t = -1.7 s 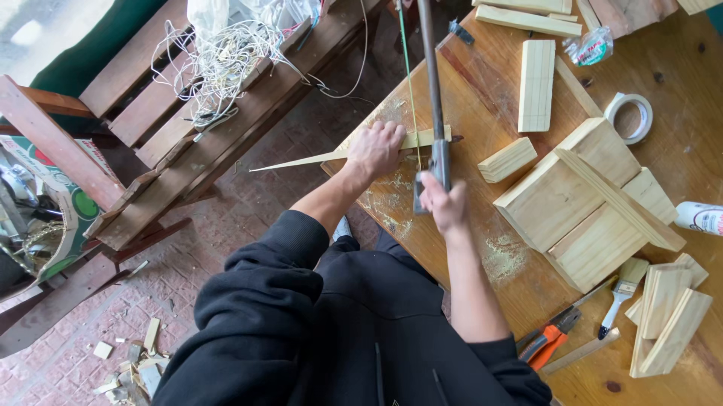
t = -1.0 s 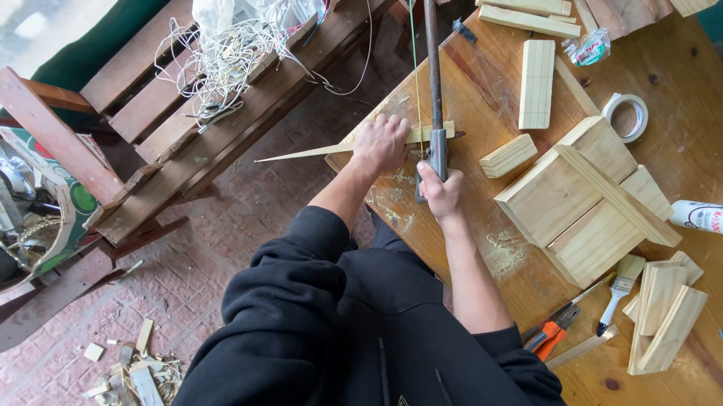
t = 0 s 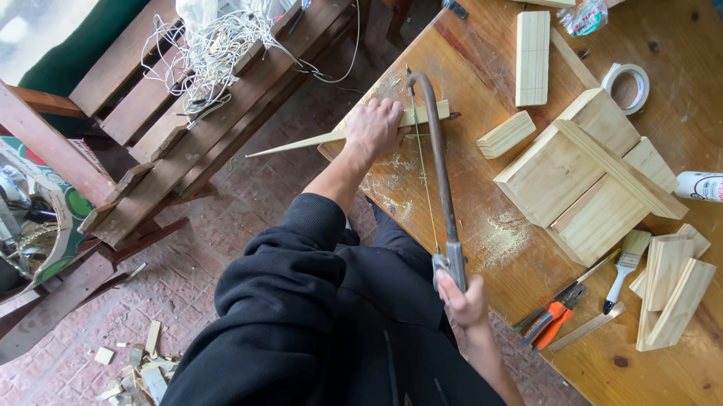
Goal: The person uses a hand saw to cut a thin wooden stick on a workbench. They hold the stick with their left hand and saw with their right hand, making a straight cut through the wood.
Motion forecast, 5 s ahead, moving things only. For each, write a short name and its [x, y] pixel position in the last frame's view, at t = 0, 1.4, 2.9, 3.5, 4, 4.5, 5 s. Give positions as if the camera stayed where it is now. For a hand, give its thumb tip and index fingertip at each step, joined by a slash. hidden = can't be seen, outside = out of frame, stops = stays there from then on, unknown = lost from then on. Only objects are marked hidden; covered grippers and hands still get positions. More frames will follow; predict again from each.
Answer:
metal hacksaw: [442, 175] [425, 76] [439, 178] [436, 137] [427, 94] [429, 85] [435, 131]
right hand: [436, 266]/[441, 300] [410, 160]/[414, 195] [432, 278]/[438, 309] [427, 228]/[430, 263] [415, 182]/[421, 217] [412, 167]/[414, 199] [418, 219]/[421, 250]

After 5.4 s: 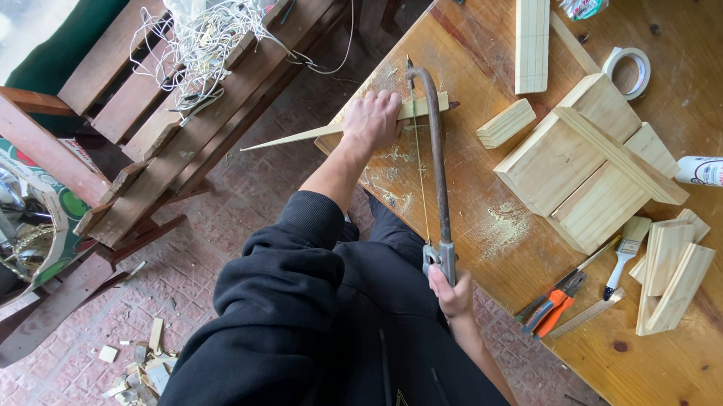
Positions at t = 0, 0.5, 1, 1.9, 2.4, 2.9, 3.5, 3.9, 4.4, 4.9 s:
metal hacksaw: [439, 173] [434, 113] [429, 69] [440, 182] [441, 152] [424, 76] [435, 158] [443, 172] [420, 68] [434, 109]
right hand: [430, 263]/[431, 294] [427, 204]/[434, 244] [412, 154]/[414, 186] [436, 283]/[441, 308] [437, 243]/[442, 278] [412, 159]/[415, 192] [426, 251]/[430, 279] [449, 279]/[466, 311] [415, 161]/[419, 192] [420, 200]/[422, 233]

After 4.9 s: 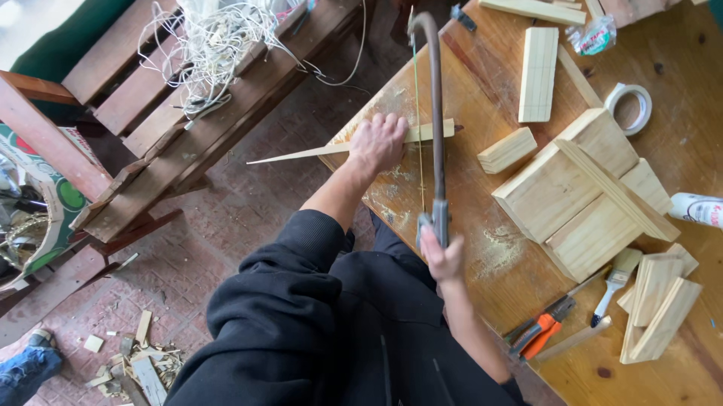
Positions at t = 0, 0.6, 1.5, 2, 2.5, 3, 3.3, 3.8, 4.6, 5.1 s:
metal hacksaw: [438, 135] [405, 170] [403, 137] [389, 66] [395, 77] [410, 115] [418, 180] [410, 135] [408, 91] [417, 150]
thin tapered wooden stick: [349, 147] [322, 144] [326, 147] [324, 146] [322, 143] stops
left hand: [402, 147]/[396, 130] [384, 136]/[369, 115] [370, 129]/[366, 119] [371, 129]/[368, 120] [375, 132]/[370, 120] [381, 139]/[371, 121] [383, 137]/[371, 116] [383, 139]/[371, 121] [383, 144]/[374, 123] [382, 146]/[376, 123]
right hand: [419, 223]/[418, 255] [426, 316]/[409, 286] [412, 246]/[418, 258] [394, 167]/[397, 191] [395, 184]/[394, 198] [390, 215]/[387, 235] [397, 275]/[392, 283] [401, 241]/[405, 259] [392, 183]/[396, 202] [395, 245]/[398, 265]

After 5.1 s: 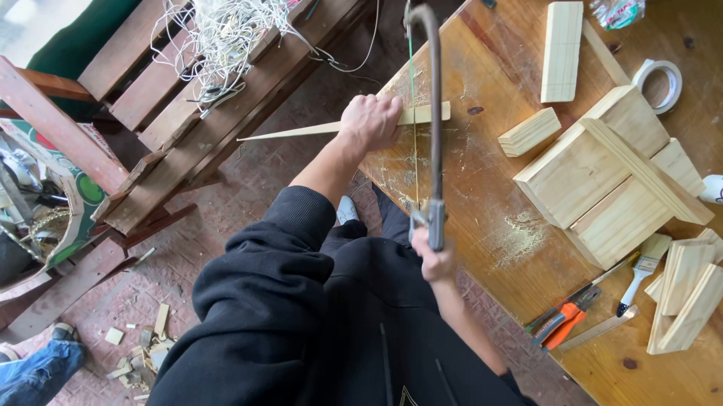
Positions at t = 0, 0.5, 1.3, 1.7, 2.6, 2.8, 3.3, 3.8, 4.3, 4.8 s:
metal hacksaw: [436, 133] [441, 181] [425, 90] [428, 173] [430, 81] [436, 87] [431, 192] [426, 128] [426, 82] [438, 86]
left hand: [399, 132]/[392, 108] [404, 117]/[389, 115] [397, 131]/[391, 110] [400, 131]/[392, 109] [399, 133]/[392, 111] [402, 133]/[393, 111] [399, 133]/[392, 110] [401, 137]/[392, 115] [399, 135]/[391, 113] [395, 147]/[385, 124]
right hand: [415, 232]/[418, 252] [429, 293]/[444, 310] [404, 192]/[407, 205] [411, 268]/[413, 277] [406, 178]/[409, 194] [408, 186]/[411, 200] [414, 295]/[422, 306] [408, 226]/[416, 238] [408, 183]/[409, 197] [413, 192]/[412, 204]

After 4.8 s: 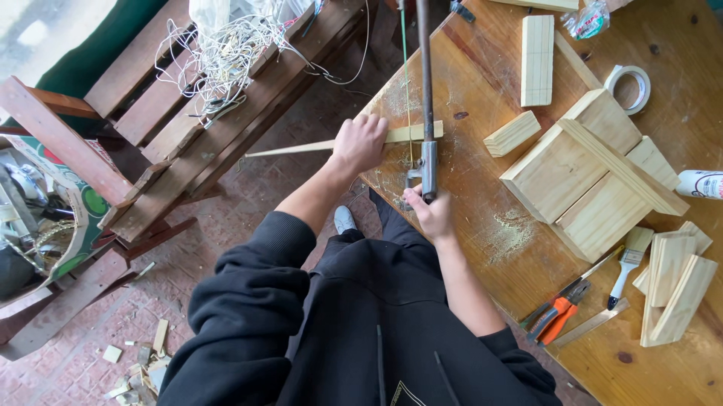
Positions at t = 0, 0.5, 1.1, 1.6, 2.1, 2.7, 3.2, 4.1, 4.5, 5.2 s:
metal hacksaw: [427, 90] [395, 106] [381, 84] [385, 80] [378, 69] [377, 87] [417, 156] [380, 85] [359, 82] [362, 92]
thin tapered wooden stick: [337, 144] [331, 159] [324, 153] [325, 148] [327, 147] [330, 151] [331, 149] [332, 151] [313, 153] [314, 147]
left hand: [389, 150]/[379, 128] [360, 165]/[343, 150] [375, 145]/[365, 123] [375, 138]/[366, 117] [387, 130]/[365, 118] [389, 131]/[366, 119] [388, 131]/[365, 117] [385, 135]/[367, 122] [364, 133]/[345, 118] [372, 132]/[349, 123]
right hand: [407, 189]/[407, 201] [397, 199]/[402, 206] [389, 175]/[399, 189] [393, 165]/[398, 181] [393, 155]/[395, 169] [396, 164]/[397, 177] [444, 254]/[448, 266] [396, 170]/[404, 191] [381, 169]/[389, 187] [382, 177]/[391, 194]

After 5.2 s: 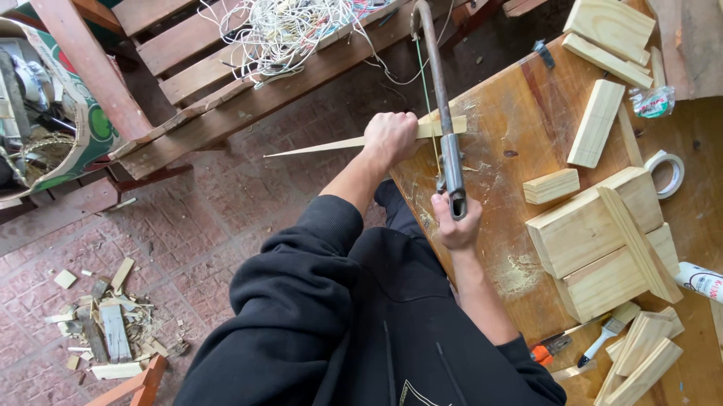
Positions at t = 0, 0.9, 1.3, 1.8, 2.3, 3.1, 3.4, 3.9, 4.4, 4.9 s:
metal hacksaw: [443, 107] [444, 109] [462, 174] [447, 88] [442, 92] [483, 180] [444, 98] [493, 166] [455, 113] [453, 101]
thin tapered wooden stick: [364, 141] [372, 149] stops
right hand: [435, 196]/[437, 214] [440, 199]/[443, 215] [460, 272]/[462, 291] [441, 170]/[446, 193] [435, 176]/[439, 197] [487, 270]/[497, 303] [445, 170]/[454, 202] [503, 250]/[509, 299] [459, 174]/[465, 203] [456, 171]/[454, 192]

